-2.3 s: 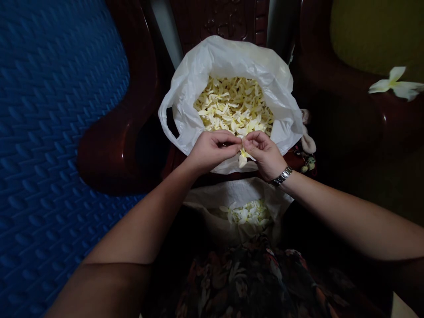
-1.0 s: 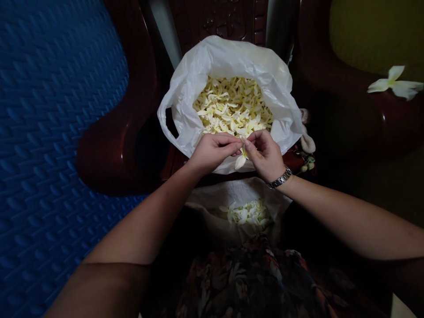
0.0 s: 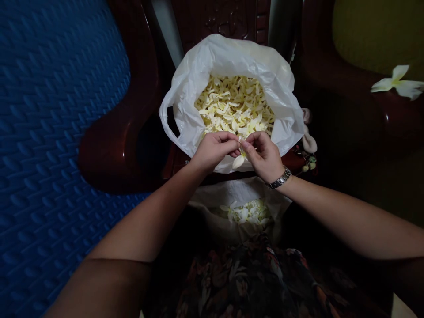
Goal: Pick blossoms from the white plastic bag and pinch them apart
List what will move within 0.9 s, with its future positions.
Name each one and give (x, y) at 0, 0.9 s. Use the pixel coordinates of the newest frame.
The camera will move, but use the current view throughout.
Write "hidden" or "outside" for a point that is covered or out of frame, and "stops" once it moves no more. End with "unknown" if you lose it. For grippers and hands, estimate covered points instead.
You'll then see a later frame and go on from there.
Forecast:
white and yellow blossom: (240, 156) (241, 147)

